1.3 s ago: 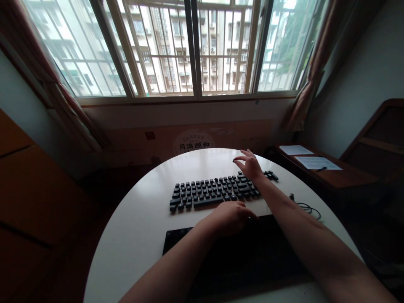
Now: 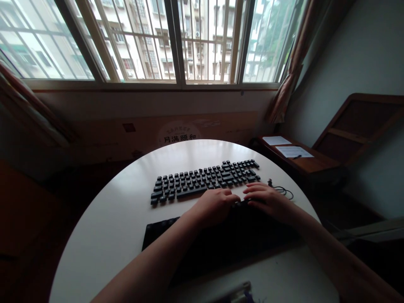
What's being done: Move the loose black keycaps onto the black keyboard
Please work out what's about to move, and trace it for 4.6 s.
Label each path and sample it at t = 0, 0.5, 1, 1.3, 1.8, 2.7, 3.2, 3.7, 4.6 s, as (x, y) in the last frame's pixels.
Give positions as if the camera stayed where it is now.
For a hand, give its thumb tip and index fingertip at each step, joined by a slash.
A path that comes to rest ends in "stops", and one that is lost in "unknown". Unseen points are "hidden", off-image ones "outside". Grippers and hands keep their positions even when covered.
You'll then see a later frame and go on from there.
black keycap: (224, 162) (224, 162) (224, 162) (224, 162) (224, 162) (224, 163) (225, 158) (248, 200) (250, 201)
left hand: (229, 203)/(240, 203) (231, 206)/(241, 207) (237, 213)/(247, 202) (241, 216)/(249, 204) (242, 219)/(248, 205) (246, 228)/(248, 203) (245, 228)/(248, 204) (243, 227)/(247, 203) (253, 226)/(251, 202)
right hand: (250, 202)/(243, 200) (248, 202)/(242, 201) (248, 203)/(243, 202) (255, 195)/(249, 187) (255, 155)/(251, 155) (226, 163)/(225, 162) (229, 160)/(227, 159) (256, 202)/(249, 199) (255, 204)/(251, 205)

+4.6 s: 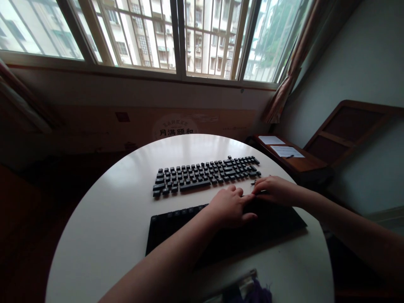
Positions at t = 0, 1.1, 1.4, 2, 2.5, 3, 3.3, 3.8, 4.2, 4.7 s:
black keycap: (230, 157) (227, 159) (229, 151) (265, 189) (256, 195) (254, 196) (255, 196) (255, 196) hidden hidden
left hand: (258, 219)/(255, 196) (258, 220)/(255, 197) (256, 220)/(255, 196) (251, 216)/(250, 192) (249, 215)/(250, 192) stops
right hand: (258, 198)/(254, 199) (226, 160)/(227, 158) (229, 152)/(229, 154) (265, 190)/(262, 179) (260, 195)/(256, 191) (259, 195)/(254, 192) (258, 206)/(252, 189) (262, 205)/(255, 195) (257, 209)/(250, 197) (255, 211)/(247, 197)

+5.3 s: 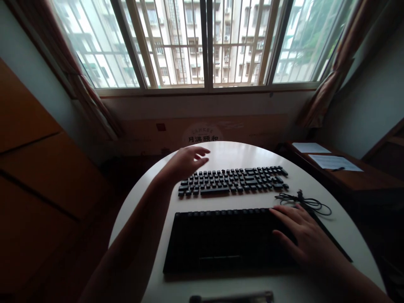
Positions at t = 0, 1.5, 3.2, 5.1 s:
black keycap: hidden (183, 174) (173, 224) (177, 224)
left hand: (208, 161)/(209, 156) (185, 174)/(184, 172) (170, 226)/(174, 222) (171, 231)/(178, 224)
right hand: (275, 232)/(269, 210) (293, 232)/(285, 228) unknown

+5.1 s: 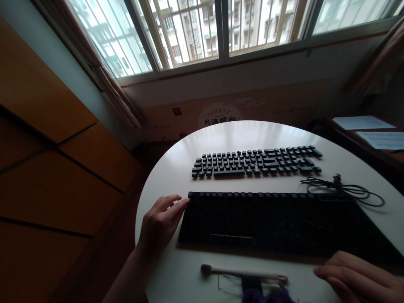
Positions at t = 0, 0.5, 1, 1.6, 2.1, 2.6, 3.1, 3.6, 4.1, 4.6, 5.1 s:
black keycap: (204, 156) (204, 156) (204, 156) (204, 156) (204, 156) (204, 156) (200, 153) (195, 201) (194, 205) (193, 203) (195, 200)
left hand: (183, 207)/(189, 201) (177, 209)/(191, 205) (189, 196)/(190, 194) (194, 199)/(190, 197) (194, 194)/(191, 196) (193, 193)/(191, 196) (193, 194)/(191, 196) (192, 191)/(190, 195) (192, 190)/(188, 196) (192, 192)/(191, 196) (195, 197)/(193, 196)

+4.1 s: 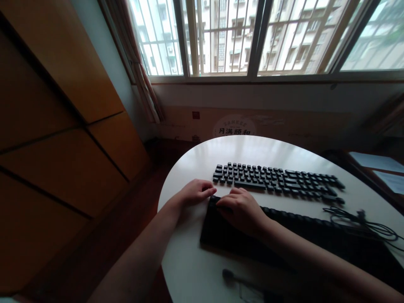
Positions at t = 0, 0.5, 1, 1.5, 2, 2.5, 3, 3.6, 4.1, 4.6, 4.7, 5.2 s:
black keycap: (229, 164) (229, 164) (229, 164) (229, 164) (229, 164) (229, 164) (229, 164) (225, 161) (222, 159) (222, 159) (222, 160) (222, 155)
left hand: (217, 192)/(209, 197) (217, 194)/(213, 198) (219, 199)/(214, 198) (221, 202)/(212, 198) (223, 196)/(212, 197) (222, 153)/(225, 155) (224, 158)/(227, 159) (223, 156)/(226, 160) (221, 154)/(223, 156) (223, 155)/(224, 161) (223, 155)/(225, 161) (223, 155)/(226, 155)
right hand: (221, 209)/(218, 210) (219, 208)/(219, 212) (225, 199)/(223, 201) (232, 189)/(230, 194) (232, 188)/(230, 193) (231, 189)/(231, 195) (230, 190)/(231, 196) (230, 190)/(230, 197) (230, 190)/(231, 196) (231, 189)/(230, 196) (231, 189)/(230, 196) (232, 186)/(232, 193)

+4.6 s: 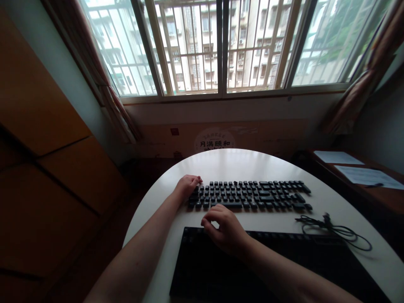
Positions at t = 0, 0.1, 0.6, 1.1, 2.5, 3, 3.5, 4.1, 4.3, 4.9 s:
black keycap: (199, 181) (200, 182) (199, 177) (214, 188) (198, 241) (201, 241) (202, 242) (204, 241) stops
left hand: (200, 177)/(202, 182) (200, 177)/(203, 182) (199, 177)/(202, 177) (213, 192)/(216, 188) (165, 168)/(173, 176) (170, 169)/(176, 177) (170, 169)/(177, 177) (170, 170)/(177, 178) (170, 170)/(177, 178) (177, 171)/(180, 179)
right hand: (204, 221)/(205, 229) (204, 221)/(204, 229) (206, 216)/(206, 224) (219, 201)/(221, 188) (200, 247)/(195, 244) (201, 249)/(200, 246) (198, 248)/(204, 252) (209, 241)/(201, 247) (208, 243)/(199, 249) (208, 197)/(202, 198)

